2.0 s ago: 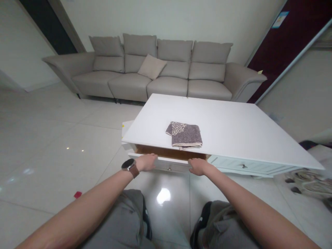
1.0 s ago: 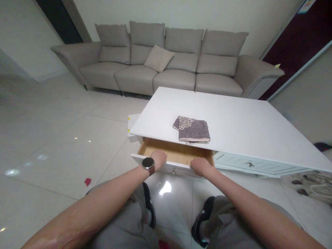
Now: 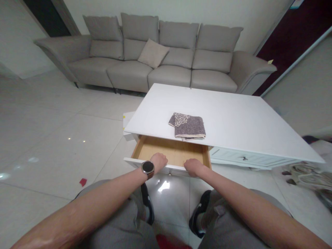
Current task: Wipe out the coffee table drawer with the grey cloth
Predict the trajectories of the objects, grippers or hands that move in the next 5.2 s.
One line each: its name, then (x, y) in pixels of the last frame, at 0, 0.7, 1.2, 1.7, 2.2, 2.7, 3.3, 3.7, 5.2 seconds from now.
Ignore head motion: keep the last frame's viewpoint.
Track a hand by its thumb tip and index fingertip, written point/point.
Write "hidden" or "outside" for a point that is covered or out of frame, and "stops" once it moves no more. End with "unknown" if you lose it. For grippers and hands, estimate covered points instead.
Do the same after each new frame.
white-fronted wooden drawer: (172, 156) (171, 158) (171, 159) (169, 166) (167, 167) stops
grey patterned cloth: (188, 126) (188, 126) (188, 126) (188, 126) (188, 126) (187, 127) (191, 143) (189, 149) (169, 160)
left hand: (165, 165)/(163, 165) (162, 171)/(163, 169) (161, 173)/(161, 174) unknown
right hand: (190, 171)/(188, 169) (191, 180)/(188, 174) (195, 185)/(189, 180) (194, 200)/(188, 194) (179, 181)/(178, 174) (188, 141)/(183, 130) (203, 137)/(204, 136) (200, 141)/(199, 142) (177, 160)/(179, 148)

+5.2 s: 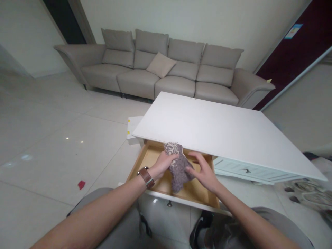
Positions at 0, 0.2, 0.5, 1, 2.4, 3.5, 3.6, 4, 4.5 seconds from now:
grey patterned cloth: (178, 166) (185, 172) (192, 168) (187, 167) (166, 158) (196, 160) (194, 160) (172, 157) (202, 162)
left hand: (180, 155)/(180, 153) (189, 167)/(189, 164) (197, 184)/(199, 183) (167, 205)/(177, 192) (162, 195)/(167, 197) (159, 194)/(164, 197) stops
right hand: (186, 167)/(188, 155) (182, 178)/(184, 164) (197, 168)/(193, 158) (199, 170)/(193, 161) (167, 165)/(158, 161) (193, 158)/(196, 152) (189, 157)/(192, 151) (176, 158)/(174, 151) (207, 162)/(210, 159)

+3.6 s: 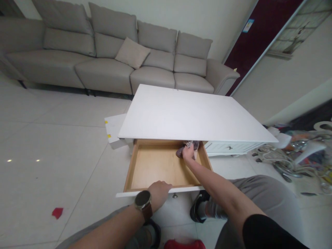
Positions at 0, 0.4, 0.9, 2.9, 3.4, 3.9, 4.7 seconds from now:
grey patterned cloth: (188, 149) (167, 152) (195, 150) (166, 148) (186, 148) (165, 148) hidden
right hand: (183, 147)/(184, 142) (171, 151)/(167, 145) (200, 148)/(201, 145) (164, 146)/(171, 140) (186, 147)/(192, 141) (164, 145)/(171, 140) unknown

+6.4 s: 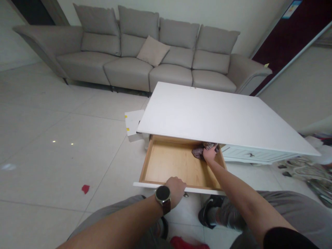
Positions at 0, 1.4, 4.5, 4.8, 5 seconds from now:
grey patterned cloth: (204, 149) (200, 148) (157, 152) (157, 170) (160, 163)
right hand: (205, 149)/(217, 144) (200, 147)/(210, 146) (155, 152)/(153, 146) (155, 174)/(151, 170) (161, 160)/(157, 155)

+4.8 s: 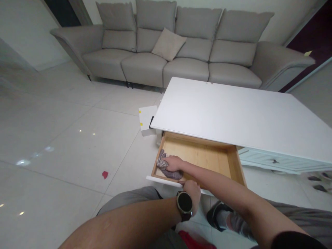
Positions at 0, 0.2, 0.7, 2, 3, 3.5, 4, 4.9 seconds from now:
grey patterned cloth: (169, 166) (171, 160) (169, 148) (164, 159) (213, 150) (202, 159) (176, 159) (176, 155)
right hand: (166, 170)/(162, 165) (172, 156)/(168, 151) (170, 142)/(170, 138) (165, 163)/(153, 162) (214, 157)/(209, 151) (205, 168)/(196, 158) (180, 163)/(173, 164) (181, 159)/(174, 158)

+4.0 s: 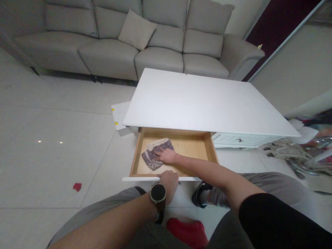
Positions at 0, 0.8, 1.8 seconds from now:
grey patterned cloth: (157, 154) (156, 150) (191, 142)
right hand: (161, 158)/(155, 160) (162, 153)/(155, 153) (194, 144)/(194, 146)

